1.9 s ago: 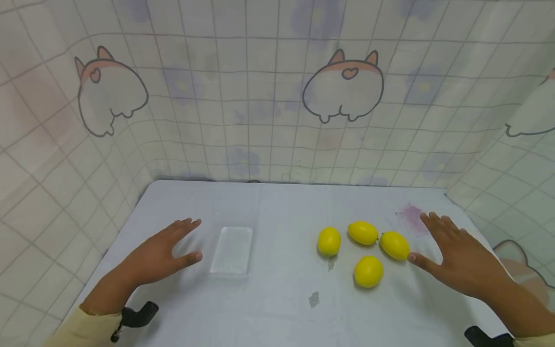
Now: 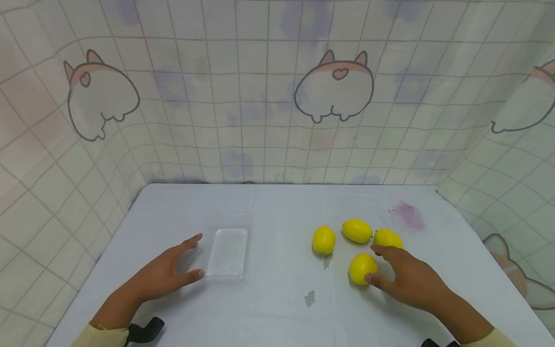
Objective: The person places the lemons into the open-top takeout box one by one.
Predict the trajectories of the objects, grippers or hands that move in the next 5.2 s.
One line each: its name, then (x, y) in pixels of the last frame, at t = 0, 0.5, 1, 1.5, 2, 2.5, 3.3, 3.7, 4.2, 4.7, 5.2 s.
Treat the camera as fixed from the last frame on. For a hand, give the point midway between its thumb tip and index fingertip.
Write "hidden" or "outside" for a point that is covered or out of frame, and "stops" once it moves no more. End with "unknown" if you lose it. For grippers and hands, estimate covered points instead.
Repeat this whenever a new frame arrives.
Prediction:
yellow lemon: (362, 269) (363, 269) (362, 268) (362, 269) (358, 261) (345, 252) (324, 246) (315, 245) (303, 244) (291, 243) (279, 243)
right hand: (363, 259) (356, 264) (355, 263) (354, 265) (350, 257) (337, 248) (318, 243) (308, 242) (298, 240) (286, 239) (274, 240)

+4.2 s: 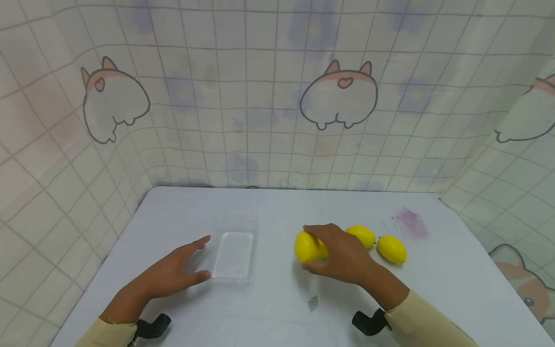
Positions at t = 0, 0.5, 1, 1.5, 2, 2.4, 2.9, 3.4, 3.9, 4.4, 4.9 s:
yellow lemon: (307, 248) (295, 246) (283, 246) (272, 247) (262, 248) (254, 248) (245, 249) (237, 252) (229, 255) (224, 257) (220, 262)
right hand: (302, 244) (289, 243) (278, 243) (267, 244) (257, 245) (250, 245) (242, 246) (234, 247) (226, 251) (222, 252) (221, 255)

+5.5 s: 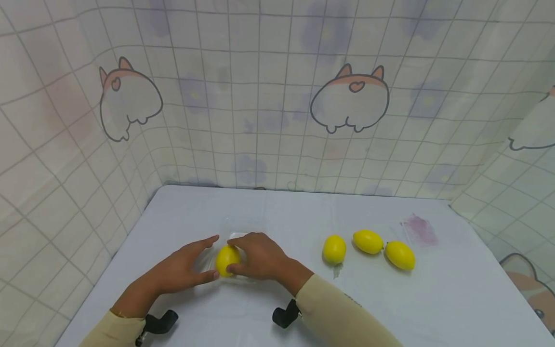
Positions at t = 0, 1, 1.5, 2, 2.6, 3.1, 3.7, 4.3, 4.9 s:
right hand: (230, 253) (252, 252) (267, 249) (284, 246) (299, 244) (312, 243) (327, 244) stops

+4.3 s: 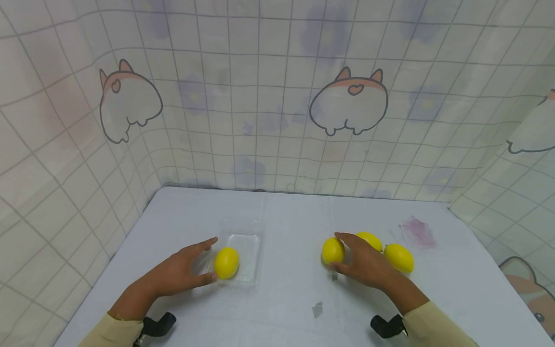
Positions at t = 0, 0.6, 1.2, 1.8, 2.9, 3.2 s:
yellow lemon: (333, 253) (332, 252) (330, 254) (321, 251) (291, 248) (285, 248)
right hand: (330, 246) (328, 246) (325, 248) (316, 245) (288, 242) (283, 242)

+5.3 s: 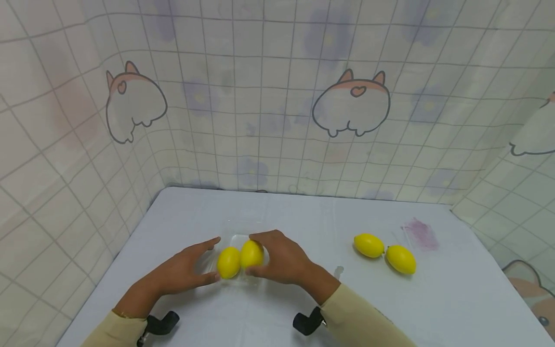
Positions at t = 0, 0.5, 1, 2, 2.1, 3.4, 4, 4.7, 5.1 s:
right hand: (249, 251) (246, 254) (245, 251) (247, 255) (248, 255) (291, 250) (314, 247) (335, 245) (350, 244)

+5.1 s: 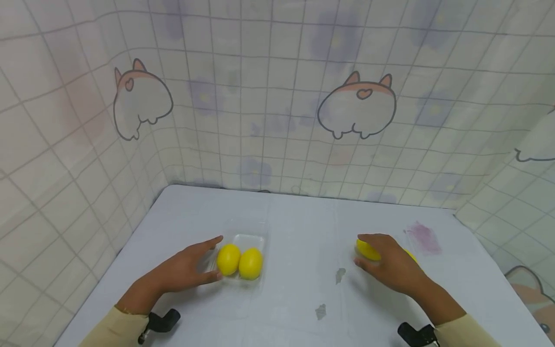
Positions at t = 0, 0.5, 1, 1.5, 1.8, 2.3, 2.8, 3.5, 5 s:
yellow lemon: (412, 256) (412, 256) (412, 256) (412, 256) (403, 262) (404, 263) (403, 264) (402, 262) (363, 238)
right hand: (353, 246) (367, 247) (378, 247) (387, 251) (389, 256) (393, 261) (393, 262) (392, 258) (355, 235)

